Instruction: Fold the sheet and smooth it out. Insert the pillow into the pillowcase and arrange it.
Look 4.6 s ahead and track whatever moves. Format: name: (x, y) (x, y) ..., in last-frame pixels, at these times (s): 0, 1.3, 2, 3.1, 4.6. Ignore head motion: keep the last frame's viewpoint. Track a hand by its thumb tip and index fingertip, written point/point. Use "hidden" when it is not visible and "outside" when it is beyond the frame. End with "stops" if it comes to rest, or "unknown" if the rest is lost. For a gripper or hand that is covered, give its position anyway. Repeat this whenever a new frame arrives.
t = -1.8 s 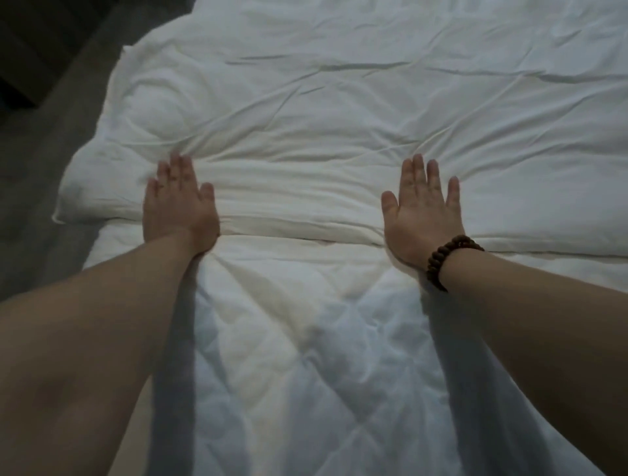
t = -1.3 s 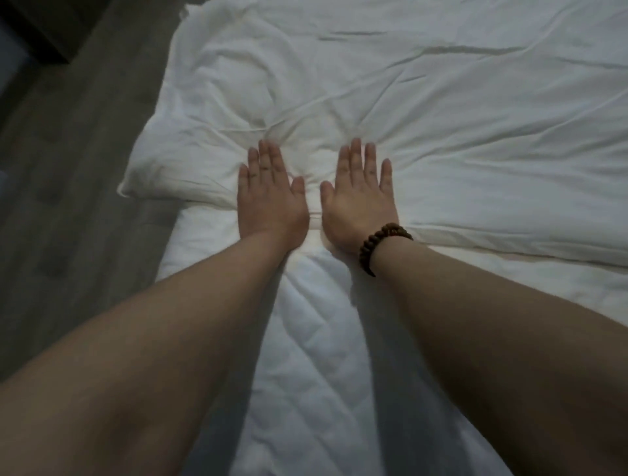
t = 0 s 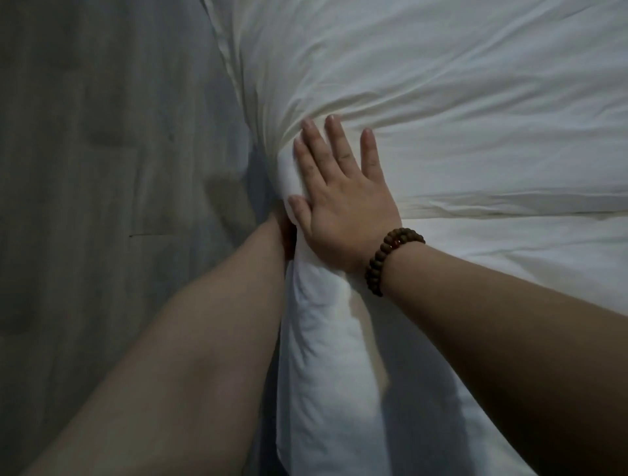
white duvet sheet: (471, 88) (568, 53) (568, 53) (568, 53) (477, 46)
left hand: (293, 187)/(293, 180) outside unknown
right hand: (295, 192)/(302, 137) (136, 194)/(135, 123) outside outside outside

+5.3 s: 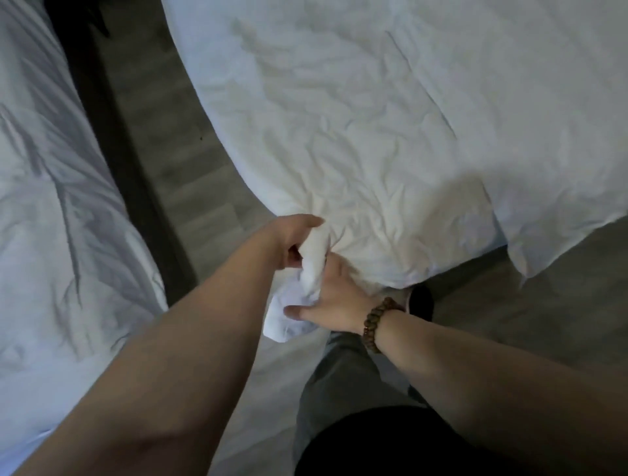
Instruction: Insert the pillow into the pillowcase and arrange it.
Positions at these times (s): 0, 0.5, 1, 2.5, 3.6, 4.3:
white duvet sheet: (373, 88) (389, 10) outside outside outside outside
left hand: (325, 225)/(319, 236) (335, 115)/(332, 150) (381, 86)/(377, 85) outside (222, 122)/(230, 137) outside
right hand: (280, 309)/(315, 252) (440, 222)/(428, 216) (559, 169)/(553, 177) outside (399, 118)/(405, 95) outside

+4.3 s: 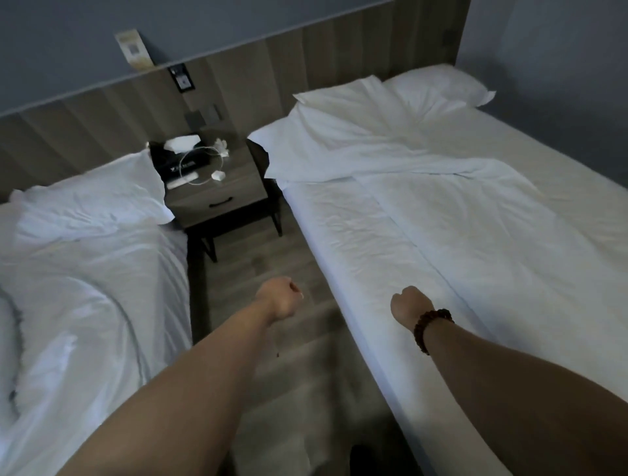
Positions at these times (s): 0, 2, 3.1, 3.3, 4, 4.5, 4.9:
white duvet sheet: (461, 216) (373, 135) (371, 93) (373, 110) (363, 117) (354, 104) (356, 117)
left hand: (298, 296)/(298, 301) (304, 161)/(305, 164) (368, 23)/(369, 24) (380, 48)/(381, 53) (345, 69)/(340, 72) (350, 61)/(348, 65) (338, 82)/(332, 98)
right hand: (405, 299)/(400, 310) (358, 169)/(357, 171) (410, 72)/(411, 74) (414, 87)/(413, 90) (381, 92)/(389, 92) (382, 67)/(387, 74) (376, 85)/(380, 89)

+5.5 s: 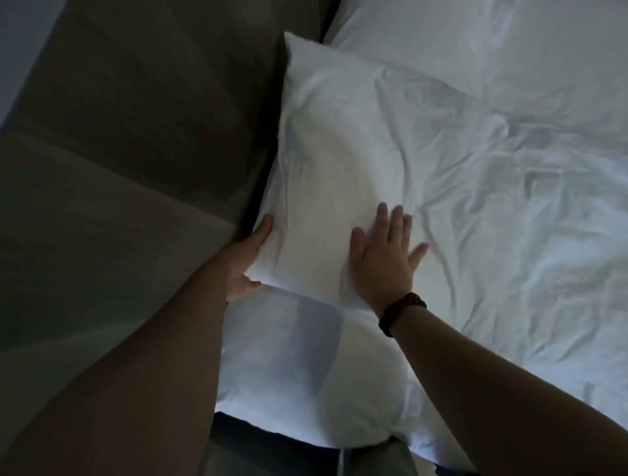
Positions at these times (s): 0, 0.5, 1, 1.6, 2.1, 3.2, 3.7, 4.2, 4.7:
white duvet sheet: (481, 236) (465, 247) (445, 252) (424, 248) (452, 255) (555, 274) (596, 289) outside outside
left hand: (276, 212)/(276, 237) (230, 248)/(226, 263) (265, 237)/(234, 233) (284, 240)/(265, 217) (282, 238)/(262, 218) (404, 278)/(399, 245) (486, 304)/(488, 275) (548, 310)/(523, 280) (619, 340)/(611, 307)
right hand: (360, 232)/(385, 207) (343, 250)/(368, 225) (300, 254)/(328, 223) (301, 267)/(320, 238) (397, 285)/(422, 260) (538, 318)/(562, 298) (545, 325)/(568, 302) outside outside

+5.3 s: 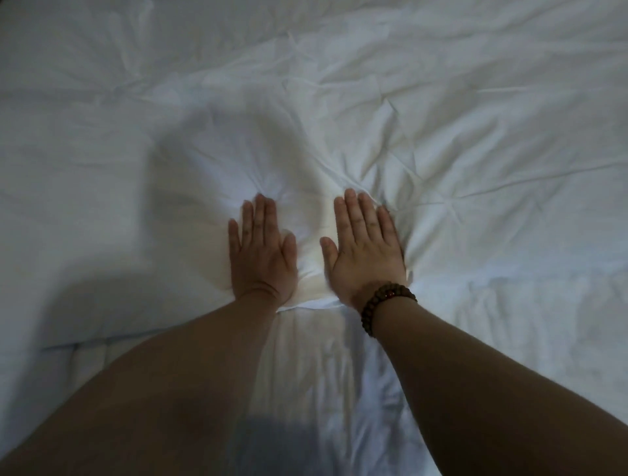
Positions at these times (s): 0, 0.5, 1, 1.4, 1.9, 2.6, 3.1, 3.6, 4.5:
white duvet sheet: (392, 167) (463, 167) (553, 153) outside outside outside outside outside outside
left hand: (286, 235)/(265, 205) (314, 223)/(278, 200) (462, 219)/(444, 181) outside/(623, 127) outside outside outside outside outside
right hand: (329, 237)/(347, 197) (490, 192)/(518, 153) outside outside outside outside outside outside outside

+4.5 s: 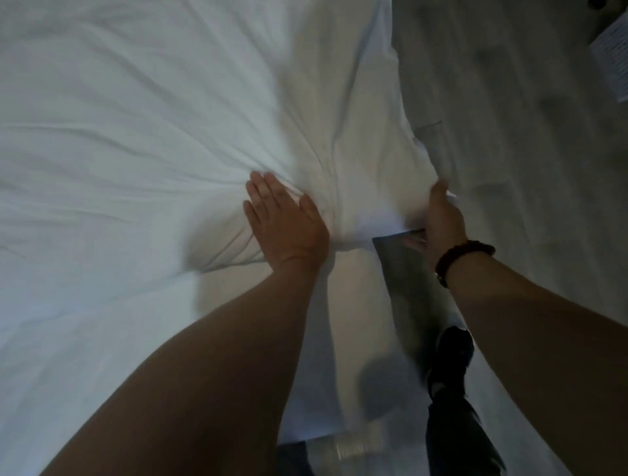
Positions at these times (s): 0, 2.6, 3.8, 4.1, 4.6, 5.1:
white duvet sheet: (167, 128) (340, 13) (275, 26) (315, 56) (274, 108) (232, 203)
left hand: (301, 200)/(263, 182) (512, 106)/(496, 107) (395, 36)/(378, 35) (359, 41)/(343, 51) (358, 170)/(328, 148) (357, 202)/(326, 173)
right hand: (440, 182)/(430, 198) (456, 192)/(430, 194) (441, 184)/(431, 212) (463, 187)/(476, 213) (467, 192)/(471, 177) (378, 202)/(382, 189)

